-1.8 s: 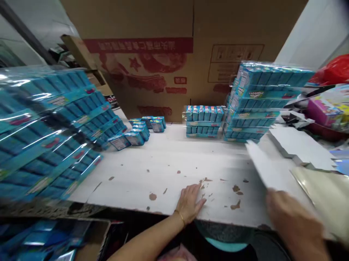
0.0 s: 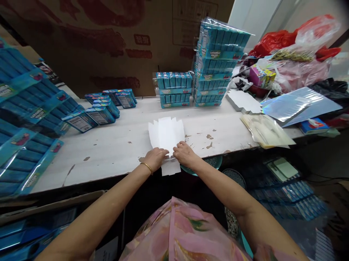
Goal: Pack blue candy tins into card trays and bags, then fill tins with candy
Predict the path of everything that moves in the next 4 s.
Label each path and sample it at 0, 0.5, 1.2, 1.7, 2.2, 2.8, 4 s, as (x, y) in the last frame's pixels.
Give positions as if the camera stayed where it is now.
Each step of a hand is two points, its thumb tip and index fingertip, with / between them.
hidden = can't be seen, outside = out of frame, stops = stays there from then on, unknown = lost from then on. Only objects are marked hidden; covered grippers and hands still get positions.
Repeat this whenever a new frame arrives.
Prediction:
white and blue card tray: (167, 141) (167, 139) (162, 135) (161, 135) (162, 137) (162, 153) (161, 172)
left hand: (167, 156)/(168, 157) (169, 156)/(168, 158) (164, 151)/(165, 152) (163, 157)/(167, 158) (166, 161)/(167, 161) (149, 139)/(140, 134) (152, 148)/(153, 152)
right hand: (175, 154)/(177, 157) (175, 171)/(170, 160) (177, 155)/(170, 146) (176, 157)/(168, 148) (174, 157)/(169, 149) (158, 181)/(158, 182) (165, 146)/(162, 147)

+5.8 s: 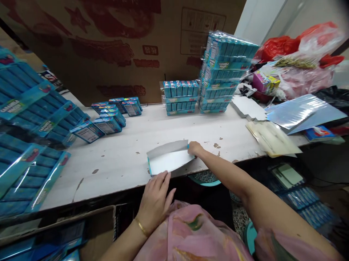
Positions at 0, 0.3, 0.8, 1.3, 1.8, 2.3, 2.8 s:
white and blue card tray: (171, 159) (171, 152) (170, 153) (178, 164) (170, 158) stops
left hand: (172, 188)/(171, 172) (166, 168)/(167, 156) (168, 164)/(164, 166) (163, 166)/(169, 165) (167, 171)/(165, 169) (168, 161)/(162, 159) (164, 162)/(163, 159)
right hand: (188, 150)/(188, 149) (187, 150)/(190, 148) (177, 164)/(177, 161) (183, 149)/(182, 152) (177, 168)/(178, 165) (181, 165)/(179, 162) (176, 161)/(176, 150)

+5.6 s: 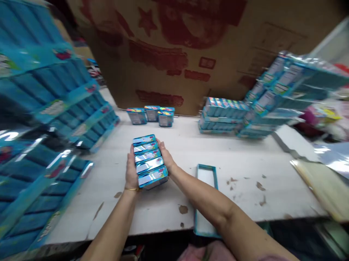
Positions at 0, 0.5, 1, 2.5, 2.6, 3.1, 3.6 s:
white and blue card tray: (207, 197) (207, 197) (207, 197) (207, 197) (207, 197) (207, 197) (206, 208)
row of five blue candy tins: (149, 161) (219, 191) (219, 188) stops
single blue candy tin: (166, 119) (166, 119) (166, 119) (166, 120) (166, 119) (179, 210) (233, 256)
right hand: (163, 141)/(153, 141) (242, 179)/(225, 168) (241, 177)/(232, 165) (215, 227)/(210, 192) (216, 227)/(210, 191) (242, 207)/(237, 180) (246, 245)/(239, 226)

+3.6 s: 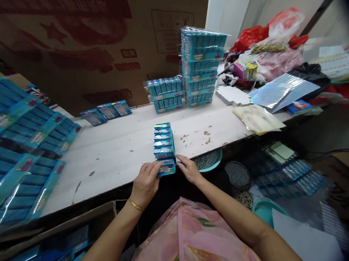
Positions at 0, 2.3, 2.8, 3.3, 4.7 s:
white and blue card tray: (166, 161) (176, 150) (176, 150) (176, 150) hidden
single blue candy tin: (166, 168) (174, 163) stops
clear plastic bag: hidden (184, 108) (181, 134) (166, 129) (161, 126)
right hand: (179, 163)/(176, 156) (197, 121)/(196, 123) (175, 138)/(173, 140) (191, 137)/(189, 139) (173, 135)/(175, 131)

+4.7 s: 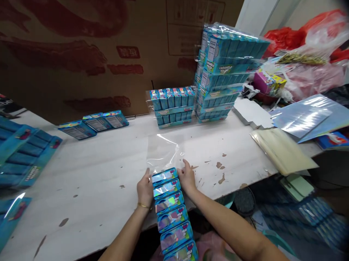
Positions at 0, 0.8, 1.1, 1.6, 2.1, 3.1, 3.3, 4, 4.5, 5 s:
row of five blue candy tins: (170, 204) (170, 204) (170, 204) (170, 204) (170, 204) (170, 204) (170, 204) (172, 217) (161, 190) (161, 183)
single blue candy tin: (182, 254) (182, 254) (182, 254) (182, 254) (182, 254) (182, 254) (182, 254) outside (157, 229) (163, 218)
clear plastic bag: (165, 154) (162, 152) (160, 154) (160, 158) (160, 159) (161, 174) (166, 177) (172, 205) (160, 178) (163, 175)
left hand: (154, 173)/(151, 168) (152, 173)/(151, 173) (149, 183)/(150, 184) (150, 193)/(150, 194) (152, 189)/(150, 194) (155, 210)/(153, 216) (153, 211)/(150, 218) outside (141, 230)/(139, 235) (148, 227)/(148, 227)
right hand: (180, 168)/(182, 160) (177, 164)/(175, 168) (178, 172)/(174, 170) (182, 177)/(182, 180) (181, 178)/(182, 181) (185, 189)/(187, 194) (187, 198)/(190, 203) (203, 245)/(208, 253) (183, 219)/(184, 223) (165, 243)/(159, 238)

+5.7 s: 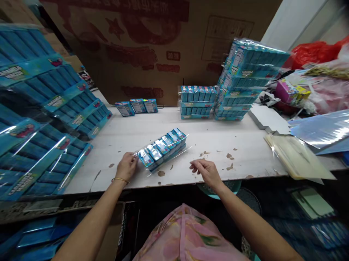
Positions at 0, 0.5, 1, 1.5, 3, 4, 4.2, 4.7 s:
white and blue card tray: (166, 158) (168, 156) (175, 126) (197, 92) (200, 89) stops
row of five blue candy tins: (166, 146) (165, 145) (179, 113) (202, 80) stops
single blue candy tin: (147, 159) (145, 158) (155, 116) (183, 78) stops
clear plastic bag: (163, 149) (163, 149) (175, 114) (199, 80) stops
white and blue card tray: hidden hidden hidden hidden (273, 106) (182, 163) (181, 162) (179, 160)
left hand: (138, 158)/(138, 160) (138, 159)/(139, 164) (150, 99)/(148, 101) (181, 62)/(181, 65) unknown
right hand: (195, 162)/(190, 165) (183, 131)/(185, 134) (199, 93)/(201, 96) (224, 62)/(222, 62) (277, 116)/(274, 118) (202, 186)/(195, 178) (199, 180)/(194, 177) (185, 175)/(186, 177)

